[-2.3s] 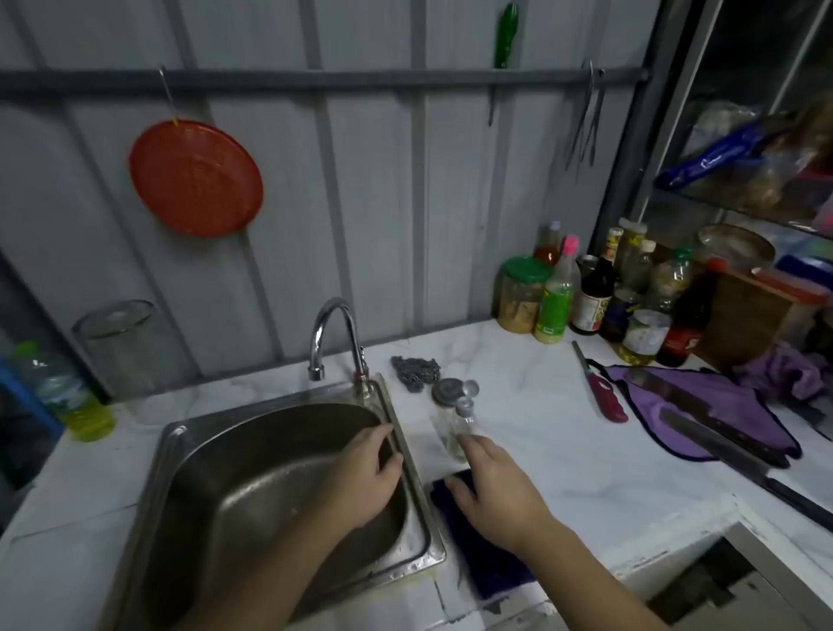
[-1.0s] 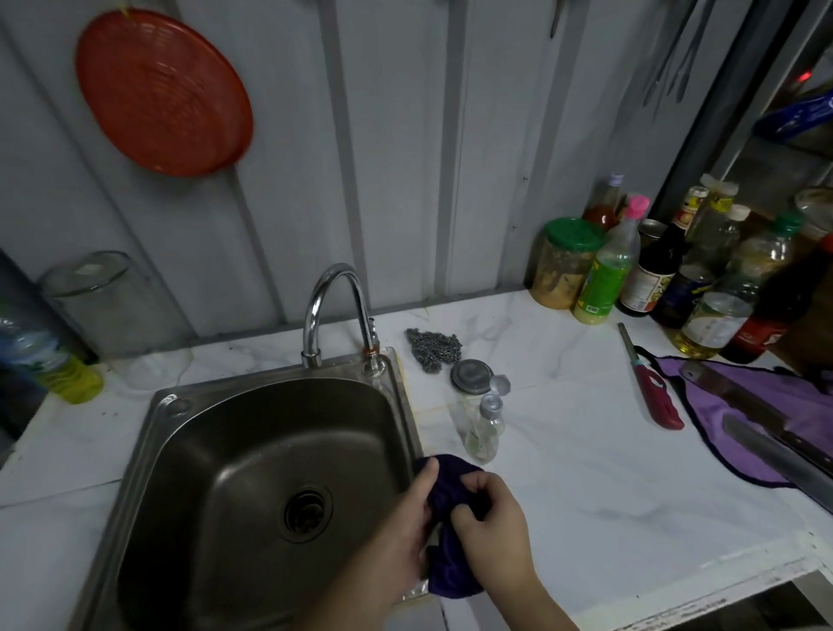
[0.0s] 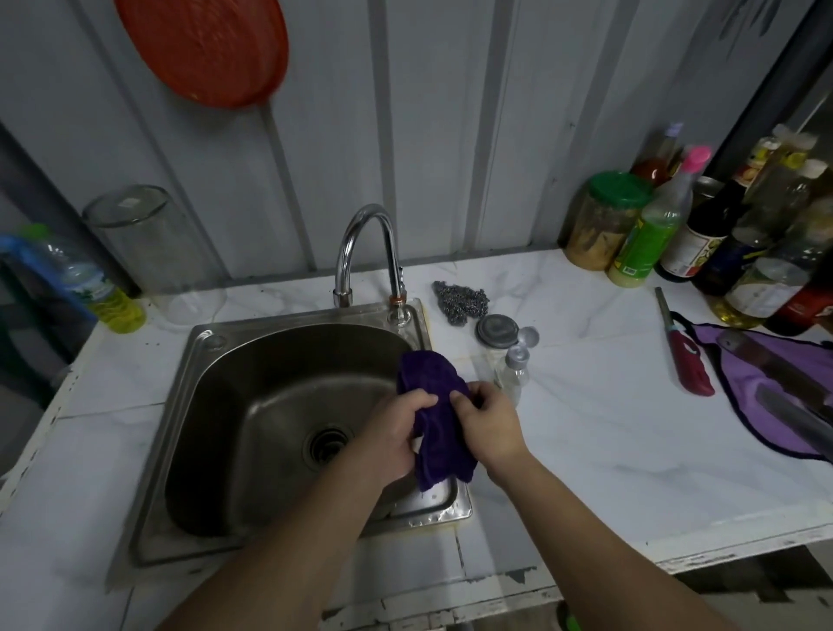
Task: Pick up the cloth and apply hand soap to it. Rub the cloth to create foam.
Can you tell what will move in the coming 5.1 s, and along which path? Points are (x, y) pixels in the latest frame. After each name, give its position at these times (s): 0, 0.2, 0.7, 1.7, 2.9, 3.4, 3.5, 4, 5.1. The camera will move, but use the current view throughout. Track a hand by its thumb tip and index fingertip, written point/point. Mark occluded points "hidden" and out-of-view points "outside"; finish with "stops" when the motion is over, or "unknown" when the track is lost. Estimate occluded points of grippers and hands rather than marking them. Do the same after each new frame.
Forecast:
dark purple cloth: (437, 419) (437, 427) (398, 429) (389, 422) (373, 416) (374, 413) (372, 410) (370, 405) (380, 408)
small clear hand soap bottle: (512, 377) (512, 377) (512, 377) (440, 347) (399, 297) (402, 308) (398, 328) (494, 378) (493, 382)
left hand: (439, 403)/(443, 391) (429, 411)/(434, 402) (391, 401)/(403, 392) (376, 404)/(374, 403) (360, 396)/(363, 388) (360, 393)/(363, 386) (361, 392)/(364, 384) (374, 382)/(371, 374) (394, 386)/(391, 366)
right hand: (454, 392)/(454, 401) (451, 393)/(455, 393) (418, 387)/(428, 403) (450, 359)/(438, 330) (388, 314)/(375, 316) (401, 315)/(378, 306) (410, 327)/(387, 307) (482, 383)/(495, 373) (366, 348)/(381, 313)

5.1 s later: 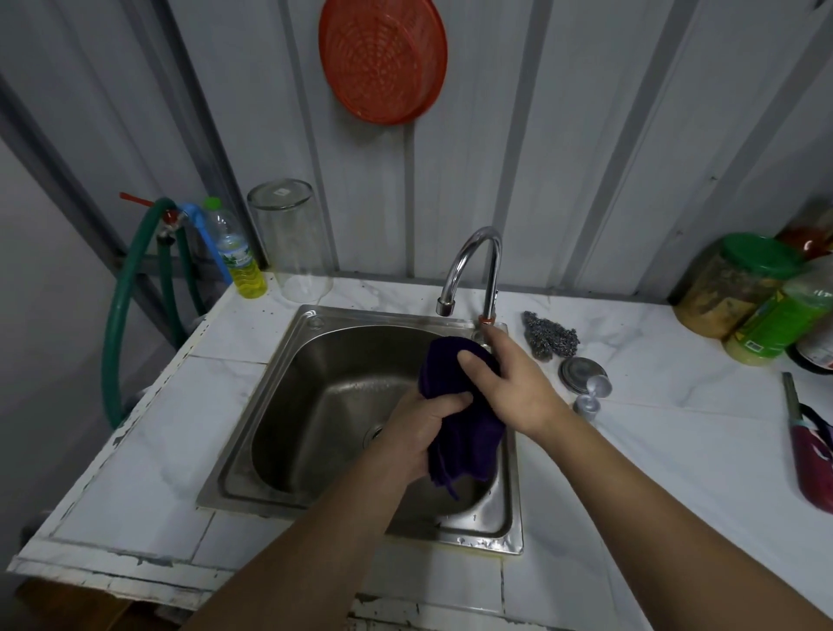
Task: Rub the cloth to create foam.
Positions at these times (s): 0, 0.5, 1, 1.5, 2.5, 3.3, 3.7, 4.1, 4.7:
dark purple cloth: (463, 416) (450, 396) (415, 361) (412, 402) (401, 400) (387, 379) (412, 396) (386, 384) (407, 405)
left hand: (476, 401)/(474, 381) (435, 392)/(438, 392) (409, 344)/(422, 365) (408, 369)/(422, 381) (405, 361)/(410, 372) (398, 370)/(399, 381) (376, 351)/(409, 365) (406, 366)/(420, 378) (398, 365)/(407, 377)
right hand: (459, 357)/(476, 329) (468, 339)/(470, 344) (401, 339)/(408, 368) (430, 347)/(418, 370) (422, 349)/(410, 371) (404, 359)/(394, 384) (451, 351)/(438, 371) (405, 345)/(400, 375) (422, 350)/(408, 377)

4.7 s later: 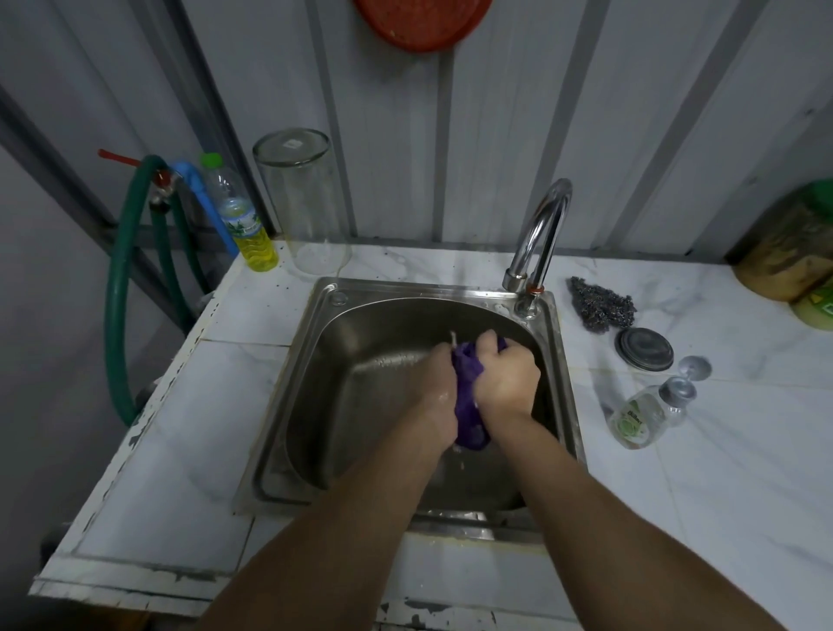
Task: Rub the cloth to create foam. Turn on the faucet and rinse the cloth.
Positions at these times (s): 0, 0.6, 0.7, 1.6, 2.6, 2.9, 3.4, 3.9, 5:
dark purple cloth: (467, 394) (430, 379) (453, 407) (436, 394) (487, 381) (494, 365) (502, 344) (506, 338) (484, 346)
left hand: (451, 348)/(465, 362) (434, 355)/(449, 370) (459, 360)/(473, 378) (429, 344)/(438, 358) (509, 344)/(508, 363) (502, 339)/(502, 345) (501, 314)/(507, 323) (509, 307)/(510, 319) (479, 316)/(488, 331)
right hand: (484, 331)/(468, 363) (452, 355)/(441, 386) (475, 338)/(463, 370) (452, 342)/(437, 368) (506, 289)/(491, 316) (564, 285)/(555, 294) (554, 249)/(542, 250) (558, 256)/(541, 263) (563, 262)/(574, 263)

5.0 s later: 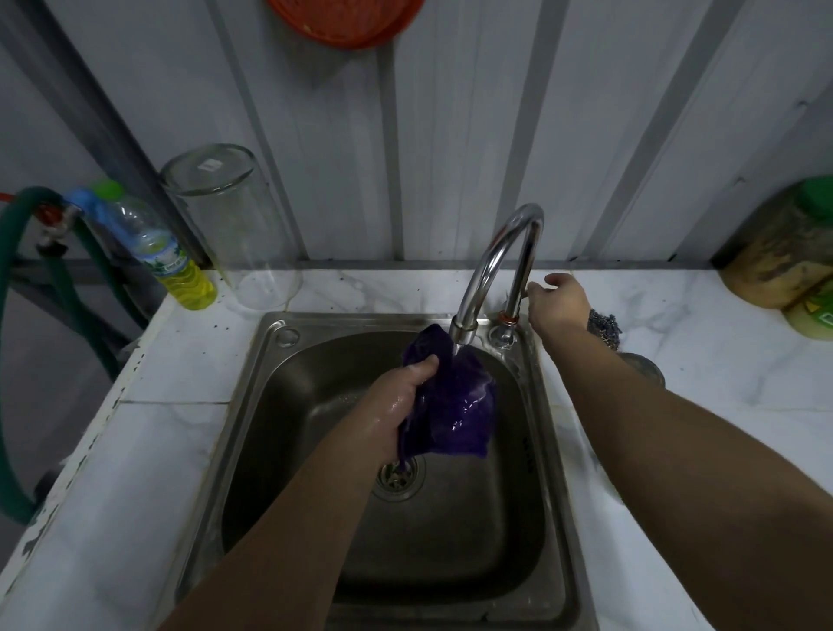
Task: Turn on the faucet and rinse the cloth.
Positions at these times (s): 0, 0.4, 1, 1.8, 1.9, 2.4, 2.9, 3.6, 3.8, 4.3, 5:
dark purple cloth: (450, 399) (449, 402) (452, 399) (443, 394) (448, 396) (444, 398) (432, 397) (423, 414) (433, 389) (435, 414) (452, 419)
left hand: (443, 365)/(455, 379) (440, 367)/(453, 380) (441, 360)/(454, 374) (419, 368)/(450, 399) (431, 357)/(459, 390) (443, 393)/(437, 391) (398, 375)/(430, 385) (392, 392)/(424, 398) (429, 377)/(449, 381) (391, 355)/(410, 365) (429, 364)/(445, 374)
right hand: (537, 285)/(550, 284) (533, 308)/(529, 279) (526, 326)/(528, 299) (451, 367)/(459, 355) (431, 390)/(438, 376) (450, 377)/(445, 389) (405, 398)/(413, 392) (409, 417)/(414, 408) (426, 369)/(428, 390) (471, 382)/(448, 404) (484, 359)/(463, 385)

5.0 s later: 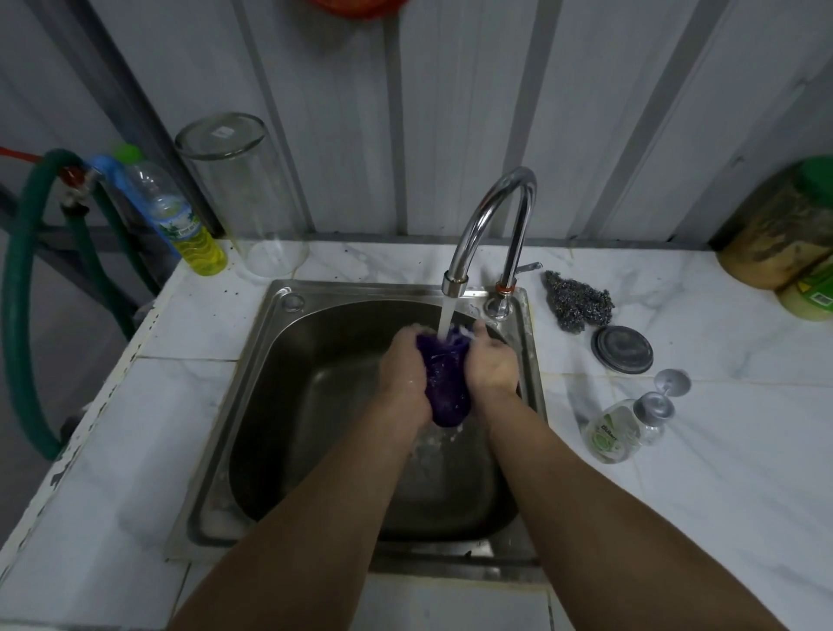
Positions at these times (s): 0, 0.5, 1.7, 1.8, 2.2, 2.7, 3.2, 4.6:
dark purple cloth: (445, 377) (446, 355) (433, 349) (434, 352) (435, 352) (441, 374) (439, 371) (431, 382)
left hand: (425, 324)/(440, 335) (433, 328)/(446, 347) (435, 316)/(440, 339) (440, 329)/(442, 341) (428, 330)/(431, 341) (434, 352)/(448, 342) (465, 397)/(463, 384) (459, 400)/(459, 406)
right hand: (478, 323)/(458, 349) (424, 342)/(428, 363) (416, 358)/(447, 339) (439, 348)/(456, 326) (467, 343)/(468, 336) (447, 326)/(436, 327) (449, 305)/(451, 298) (431, 322)/(426, 328)

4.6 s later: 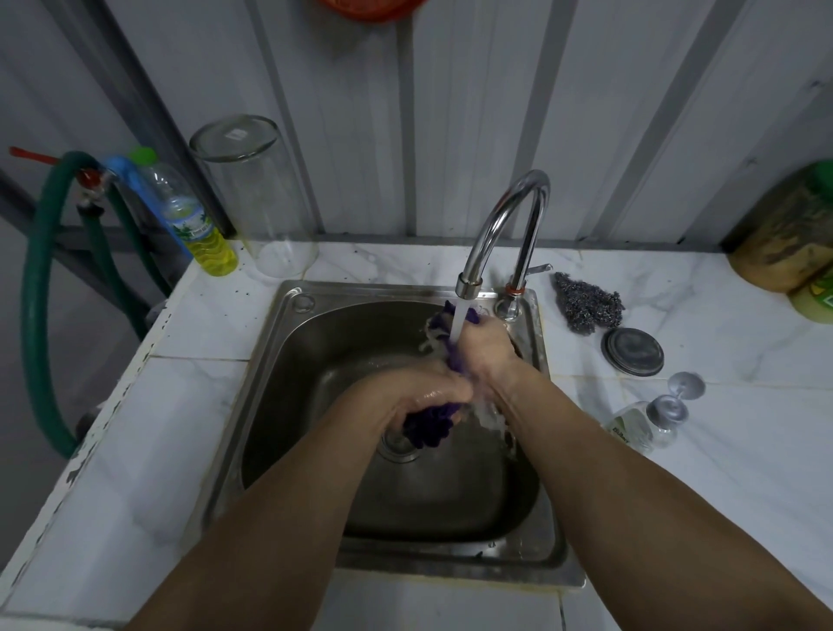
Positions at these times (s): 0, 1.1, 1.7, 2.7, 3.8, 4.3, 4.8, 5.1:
dark purple cloth: (442, 384) (455, 356) (454, 350) (461, 354) (444, 339) (444, 364) (455, 391) (475, 387)
left hand: (470, 402)/(470, 408) (417, 329)/(429, 334) (427, 337)/(430, 331) (438, 320)/(445, 323) (423, 305)/(441, 323) (413, 319)/(435, 334) (457, 336)/(488, 367) (471, 353)/(489, 352)
right hand: (442, 324)/(437, 330) (478, 339)/(472, 345) (473, 329)/(481, 324) (476, 335)/(474, 328) (431, 346)/(440, 326) (477, 318)/(461, 334) (461, 353)/(455, 372) (553, 299)/(528, 315)

